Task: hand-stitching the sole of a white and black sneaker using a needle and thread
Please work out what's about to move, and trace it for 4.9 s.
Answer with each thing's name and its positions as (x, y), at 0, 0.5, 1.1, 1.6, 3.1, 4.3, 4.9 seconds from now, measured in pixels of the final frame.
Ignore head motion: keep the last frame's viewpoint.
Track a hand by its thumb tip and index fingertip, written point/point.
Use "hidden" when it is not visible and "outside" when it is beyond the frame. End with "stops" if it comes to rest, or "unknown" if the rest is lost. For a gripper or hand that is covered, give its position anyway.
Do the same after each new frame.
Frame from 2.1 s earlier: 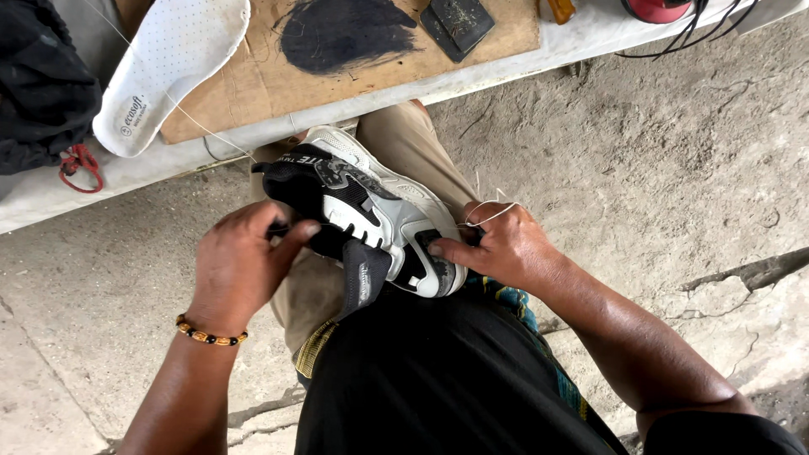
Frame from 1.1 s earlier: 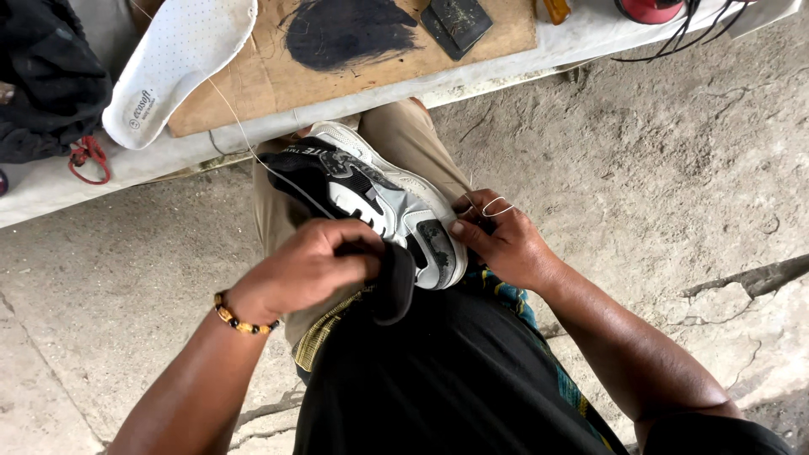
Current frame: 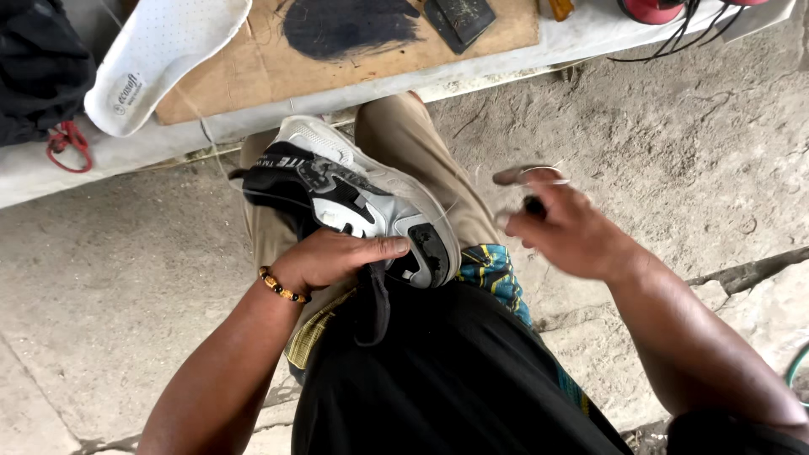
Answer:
stitching awl with red and black handle: (532, 206) (494, 249) (468, 241) (474, 237) stops
white thread: (478, 196) (463, 204) stops
left hand: (389, 255)/(410, 234) (385, 253)/(395, 240) (404, 235)/(410, 221) (396, 252)/(411, 223) (403, 245)/(418, 226) (399, 246)/(407, 223) (392, 255)/(398, 234)
right hand: (497, 211)/(498, 186) (487, 248)/(473, 243) (462, 248)/(449, 225) (468, 242)/(455, 224) stops

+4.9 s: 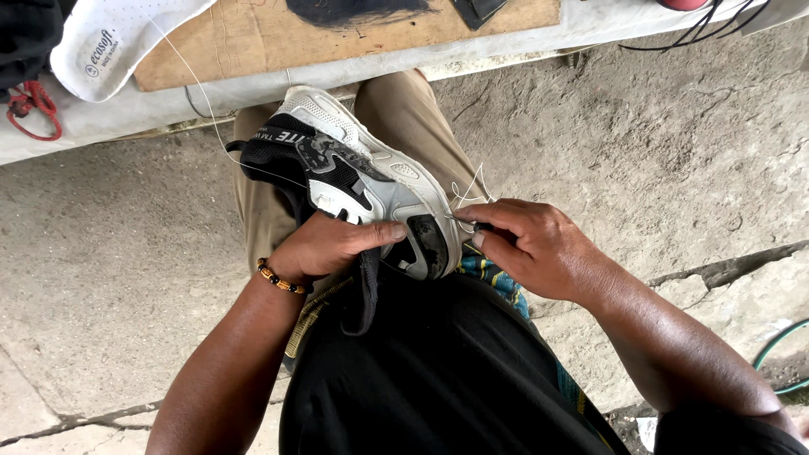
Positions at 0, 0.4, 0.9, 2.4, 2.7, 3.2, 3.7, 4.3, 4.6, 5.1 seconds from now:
stitching awl with red and black handle: (483, 226) (483, 226) (483, 225) (481, 226) (481, 225) (479, 228) (475, 232) (473, 230) (473, 230) (461, 223)
left hand: (392, 245)/(398, 222) (404, 235)/(406, 206) (406, 234)/(408, 205) (397, 245)/(412, 221) (396, 237)/(417, 208) (398, 227)/(429, 195) (375, 244)/(402, 226) (387, 237)/(400, 231) (387, 247)/(403, 238) (390, 240)/(401, 236)
right hand: (477, 231)/(459, 212) (477, 229)/(459, 211) (475, 231)/(459, 211) (475, 230)/(458, 214) (475, 230)/(460, 212) (475, 232)/(458, 215) (470, 238)/(455, 218) (472, 233)/(455, 215) (472, 231)/(455, 215) (474, 229)/(471, 230)

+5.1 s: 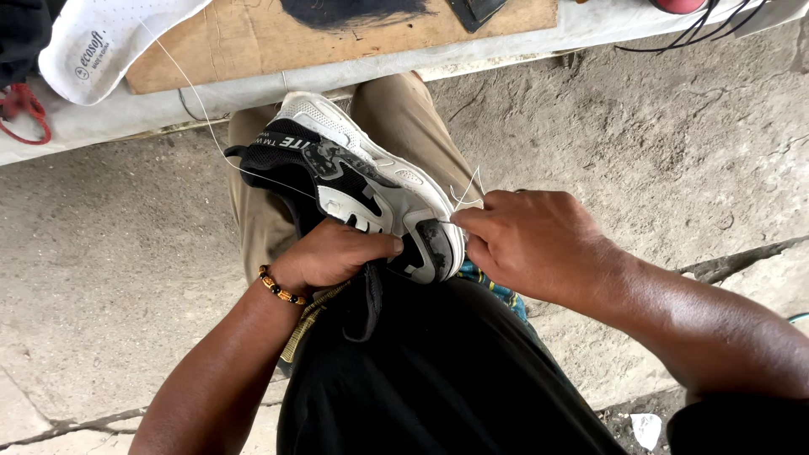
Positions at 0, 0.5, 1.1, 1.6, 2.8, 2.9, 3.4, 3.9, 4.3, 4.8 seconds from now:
white and black sneaker: (359, 187) (352, 188) (356, 187) (351, 185) (355, 186) (356, 183) (362, 179) (362, 185) (370, 202) (372, 192)
stitching awl with red and black handle: (460, 226) (450, 229) (458, 226) (464, 222) (444, 227) (443, 228) (450, 210) (454, 214) (467, 220) (477, 208)
white thread: (464, 196) (464, 196) (464, 196) (464, 196) (464, 196) (464, 196) (464, 196) (464, 196) (260, 169) (236, 101)
left hand: (388, 243)/(400, 238) (380, 254)/(384, 249) (427, 232)/(408, 218) (416, 217)/(409, 217) (402, 243)/(412, 227) (404, 245)/(412, 231) (398, 225)/(364, 242) (347, 231)/(347, 218) (358, 243)/(345, 239) (300, 181)/(275, 178)
right hand: (474, 232)/(470, 233) (451, 238)/(450, 230) (462, 234)/(455, 226) (475, 229)/(447, 225) (443, 249)/(440, 239) (444, 241)/(436, 228) (448, 225)/(450, 205) (448, 225)/(456, 212) (455, 232)/(449, 218) (469, 223)/(458, 209)

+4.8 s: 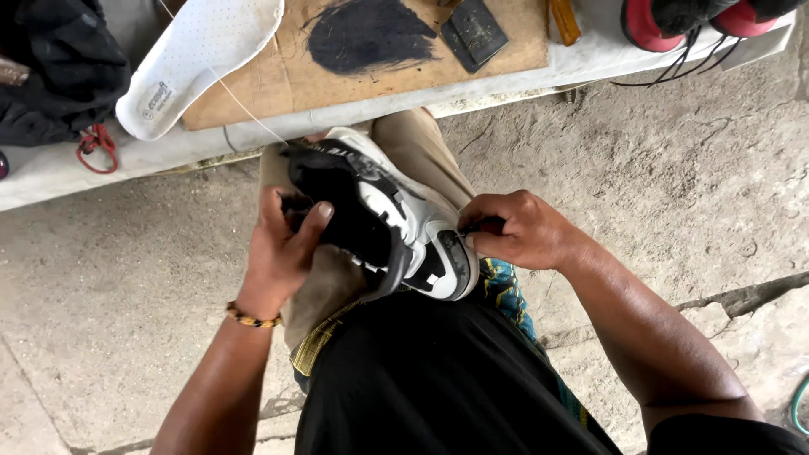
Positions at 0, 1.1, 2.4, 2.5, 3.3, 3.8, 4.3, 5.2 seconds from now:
stitching awl with red and black handle: (480, 226) (475, 229) (464, 234) (462, 233) (487, 225) (524, 221) (477, 227) (492, 239)
white thread: (272, 136) (301, 216) (265, 140) (269, 137) (466, 216) (477, 227) (298, 221) (467, 213)
left hand: (322, 203)/(300, 202) (251, 225)/(253, 210) (350, 244)/(346, 246) (364, 246)/(360, 245) (383, 258)/(380, 241) (375, 221)/(358, 221) (276, 225)/(259, 218) (345, 240)/(338, 239)
right hand: (473, 239)/(463, 227) (469, 239)/(464, 226) (462, 243)/(472, 234) (466, 243)/(471, 232) (461, 248)/(501, 227) (532, 215)/(512, 228) (474, 232)/(465, 216) (486, 245)/(477, 232)

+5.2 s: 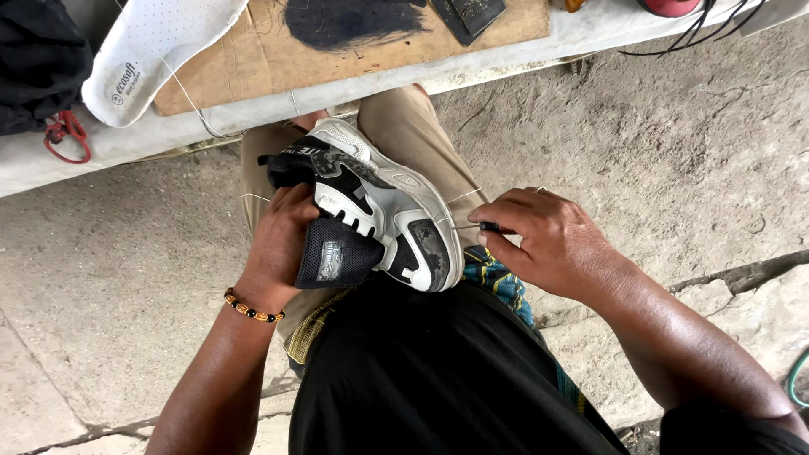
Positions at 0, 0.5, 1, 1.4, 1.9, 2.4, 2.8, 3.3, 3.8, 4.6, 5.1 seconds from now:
stitching awl with red and black handle: (488, 226) (486, 229) (488, 234) (498, 237) (495, 237) (497, 237) (493, 236) (478, 218) (487, 222) (487, 223) (474, 215)
left hand: (336, 227)/(328, 226) (347, 224)/(344, 214) (349, 222)/(336, 229) (349, 225)/(333, 233) (355, 236)/(333, 225) (356, 228)/(337, 228) (355, 226)/(342, 227) (353, 237)/(343, 235) (366, 235)/(352, 226) (359, 233)/(348, 218) (355, 240)/(332, 226)
right hand: (482, 232)/(473, 219) (478, 236)/(472, 219) (474, 240)/(466, 228) (496, 245)/(469, 246) (480, 244)/(466, 236) (489, 243)/(480, 225) (488, 243)/(478, 224) (467, 227)/(454, 216) (480, 228)/(471, 213) (471, 231)/(459, 220) (471, 215)/(464, 206)

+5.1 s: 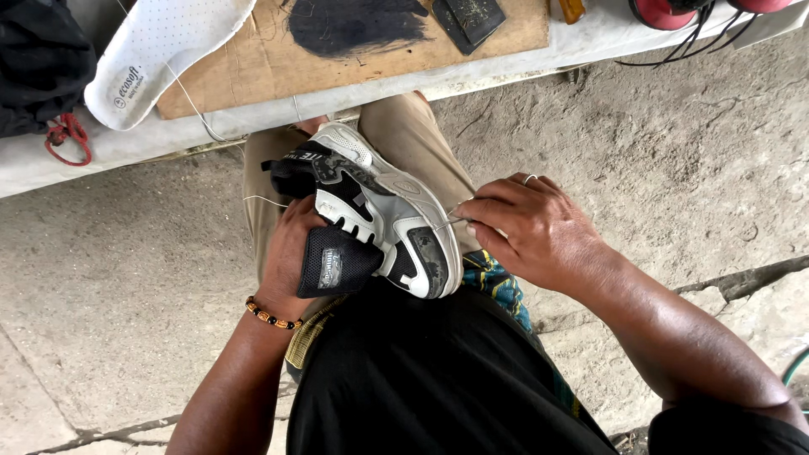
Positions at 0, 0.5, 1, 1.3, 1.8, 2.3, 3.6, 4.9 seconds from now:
stitching awl with red and black handle: (473, 221) (481, 226) (569, 240) (525, 227) (478, 214) (517, 262) (542, 241) (486, 199)
white thread: (455, 217) (462, 209) (496, 213) (559, 196) (453, 209) (468, 233) (477, 228) (460, 197)
left hand: (355, 244)/(332, 231) (353, 235)/(332, 236) (352, 246)/(333, 239) (313, 234)/(313, 243) (292, 234)/(297, 225) (332, 271)/(332, 235) (317, 239)/(309, 235) (328, 247)/(320, 239)
right hand: (470, 221)/(463, 212) (474, 227)/(464, 216) (579, 234)/(539, 220) (738, 243)/(712, 258) (463, 216)/(448, 202) (504, 238)/(508, 261) (506, 243)/(499, 258) (471, 204)/(458, 183)

